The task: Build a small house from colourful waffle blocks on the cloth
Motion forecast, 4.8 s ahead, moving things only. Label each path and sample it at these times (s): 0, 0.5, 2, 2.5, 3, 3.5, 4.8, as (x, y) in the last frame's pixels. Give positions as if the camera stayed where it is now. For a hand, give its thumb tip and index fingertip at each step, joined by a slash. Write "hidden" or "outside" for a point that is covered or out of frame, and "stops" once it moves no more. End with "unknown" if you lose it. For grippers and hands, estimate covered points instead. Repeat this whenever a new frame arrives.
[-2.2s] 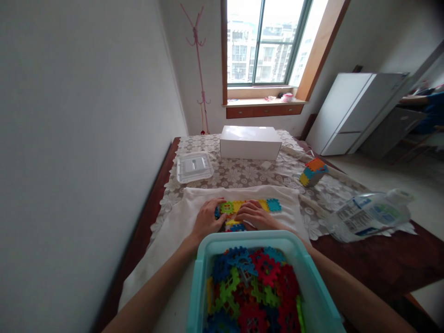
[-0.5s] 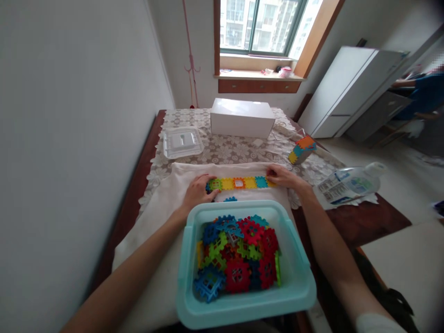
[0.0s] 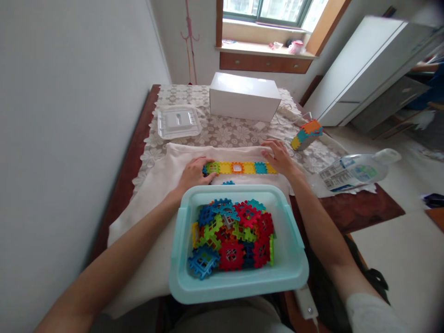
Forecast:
yellow square waffle block: (271, 168) hidden hidden hidden (275, 160) (276, 156) hidden
teal square waffle block: (260, 167) (260, 167) (259, 157) (254, 162) hidden hidden (276, 154)
yellow square waffle block: (249, 167) (249, 167) (248, 157) (245, 162) (244, 165) (246, 162) (269, 147)
orange waffle block with white window: (237, 167) (237, 167) (236, 157) (234, 164) (235, 166) (238, 163) (260, 141)
yellow square waffle block: (225, 167) (225, 167) (224, 157) (221, 165) (223, 167) (224, 163) (239, 176)
lime green window waffle block: (214, 167) (214, 167) (211, 157) (207, 165) (210, 166) (212, 164) (251, 173)
left hand: (213, 174)/(214, 163) (214, 174)/(215, 163) (210, 167)/(208, 149) (212, 166)/(211, 157) (215, 169)/(215, 165) stops
right hand: (263, 154)/(259, 148) (256, 158)/(254, 147) (251, 163)/(250, 152) (247, 165)/(245, 161) (243, 165)/(240, 168) (243, 162)/(242, 164) (266, 146)/(266, 145)

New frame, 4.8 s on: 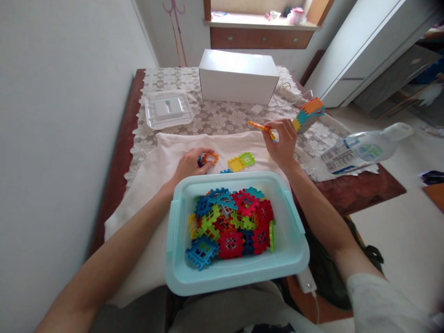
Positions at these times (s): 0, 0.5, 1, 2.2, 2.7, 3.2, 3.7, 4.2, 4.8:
yellow square waffle block: hidden hidden (261, 158) hidden (235, 152) (241, 159) (243, 164) (242, 167) (257, 141)
teal square waffle block: (273, 138) (271, 142) (260, 146) (235, 148) (246, 156) (241, 162) (235, 169) (232, 169) (248, 143)
yellow square waffle block: (266, 130) (263, 136) hidden (231, 163) (231, 163) (233, 169) hidden hidden (239, 153)
orange waffle block with white window: (256, 125) (250, 134) (250, 135) (239, 168) hidden hidden hidden hidden (253, 161)
lime green window waffle block: (246, 159) (246, 159) (246, 159) (246, 159) hidden hidden hidden hidden (259, 165)
right hand: (263, 130)/(263, 129) (258, 136)/(257, 133) (258, 134)/(254, 132) (239, 159)/(236, 141) (238, 165)/(231, 145) (240, 171)/(238, 156) (241, 175)/(239, 163) (242, 179)/(234, 164) (251, 156)/(253, 140)

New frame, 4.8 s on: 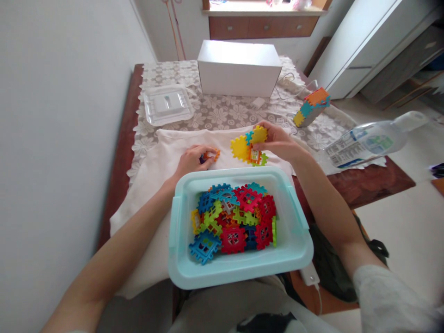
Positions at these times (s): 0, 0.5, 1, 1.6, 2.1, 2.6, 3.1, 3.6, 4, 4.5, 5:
yellow square waffle block: (259, 135) (280, 118) (228, 201) stops
teal square waffle block: (249, 138) (230, 164) (205, 200) stops
yellow square waffle block: (240, 148) (269, 155) (219, 236) stops
orange waffle block with white window: (255, 155) (282, 147) (241, 228) stops
lime green window waffle block: (261, 160) (256, 172) (249, 189) stops
purple window waffle block: hidden hidden hidden hidden (201, 159) (201, 159) (202, 158) (221, 145) (226, 153) (231, 151) (232, 155)
lime green window waffle block: hidden hidden hidden hidden (192, 166) (194, 161) (206, 164) (225, 159) (224, 162) (225, 149) (223, 152)
left hand: (213, 159)/(216, 155) (213, 159)/(217, 155) (210, 151)/(213, 150) (207, 143)/(209, 144) (196, 161)/(202, 143) (205, 174)/(205, 145) (202, 175)/(206, 148) (213, 162)/(221, 145) (220, 173)/(227, 152) (219, 173)/(225, 149) (223, 168)/(225, 157)
right hand: (252, 150)/(254, 134) (273, 142)/(268, 122) (248, 141)/(229, 138) (225, 177)/(213, 164) (225, 180)/(212, 167) (227, 171)/(214, 158) (229, 172)/(217, 155) unknown

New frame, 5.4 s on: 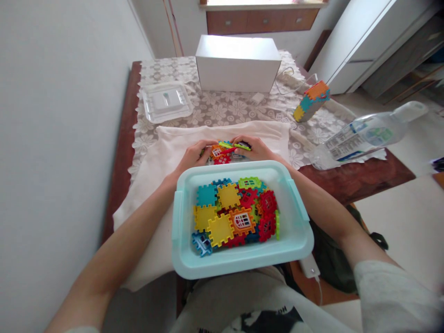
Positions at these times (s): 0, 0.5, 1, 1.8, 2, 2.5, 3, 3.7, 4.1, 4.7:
purple window waffle block: (243, 145) (243, 141) (252, 135) (246, 138) (247, 137) (261, 141) (265, 198) stops
lime green window waffle block: (241, 146) hidden hidden (252, 137) (253, 135) (266, 137) (268, 215) stops
blue window waffle block: hidden (240, 150) (240, 150) (240, 150) (240, 150) (240, 150) (244, 145) (249, 143) (242, 150) (246, 143)
red window waffle block: hidden (235, 159) (235, 159) (235, 159) (235, 159) (235, 159) (235, 159) (241, 156) (242, 153) (246, 146)
left hand: (213, 148)/(218, 145) (221, 169)/(225, 152) (218, 159)/(219, 143) (216, 159)/(218, 146) stops
right hand: (233, 153)/(232, 148) (236, 147)/(231, 139) (244, 139)/(243, 137) (246, 136)/(247, 135) (246, 134)/(249, 132) (267, 130)/(259, 129) (237, 155)/(235, 145) (239, 152)/(238, 146) (235, 161)/(233, 152) (239, 150)/(237, 141)

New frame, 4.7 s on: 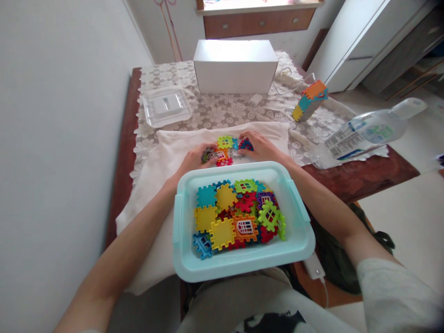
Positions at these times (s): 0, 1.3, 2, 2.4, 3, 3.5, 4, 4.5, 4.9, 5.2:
red window waffle block: (246, 147) (246, 140) (244, 138) (244, 140) (246, 139) (249, 138) stops
left hand: (217, 160)/(217, 149) (217, 160)/(217, 149) (214, 159)/(215, 141) (209, 159)/(214, 142) (204, 156)/(212, 153) (205, 150)/(208, 150) (218, 161)/(219, 152) (217, 163)/(212, 152) (215, 161)/(210, 150) (216, 158)/(213, 148)

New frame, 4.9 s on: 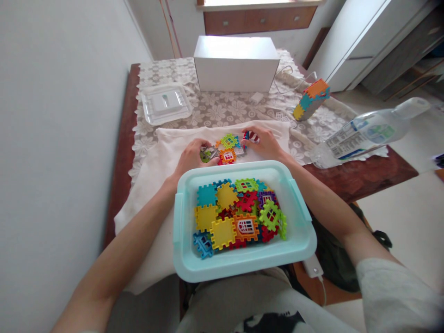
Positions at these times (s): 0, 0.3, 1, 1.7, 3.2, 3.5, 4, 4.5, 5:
blue window waffle block: (249, 135) (249, 135) (248, 136) (248, 135) (248, 136) (248, 136) (248, 136) (249, 137) (265, 162)
red window waffle block: (251, 137) (251, 137) (251, 138) (251, 137) (251, 138) (251, 137) (250, 138) (251, 138) (254, 172)
grey waffle block with white window: (210, 152) (210, 150) (204, 142) (203, 144) (207, 155) (209, 155) (208, 145) (218, 154) (225, 192)
lime green window waffle block: (205, 155) (207, 157) (207, 157) (207, 157) (205, 158) (205, 155) (206, 148) (220, 158) (226, 206)
left hand: (216, 160)/(210, 148) (217, 156)/(213, 147) (201, 138)/(202, 139) (207, 147)/(208, 142) (208, 163)/(212, 156) (212, 163)/(215, 154) (215, 151)/(207, 145) (216, 174)/(217, 145) (206, 134)/(213, 134)
right hand: (241, 142)/(240, 135) (241, 142)/(240, 135) (241, 143)/(240, 135) (241, 143)/(240, 136) (240, 143)/(240, 135) (240, 144)/(239, 136) (240, 143)/(239, 136) (239, 143)/(240, 136) (287, 131)/(245, 139)

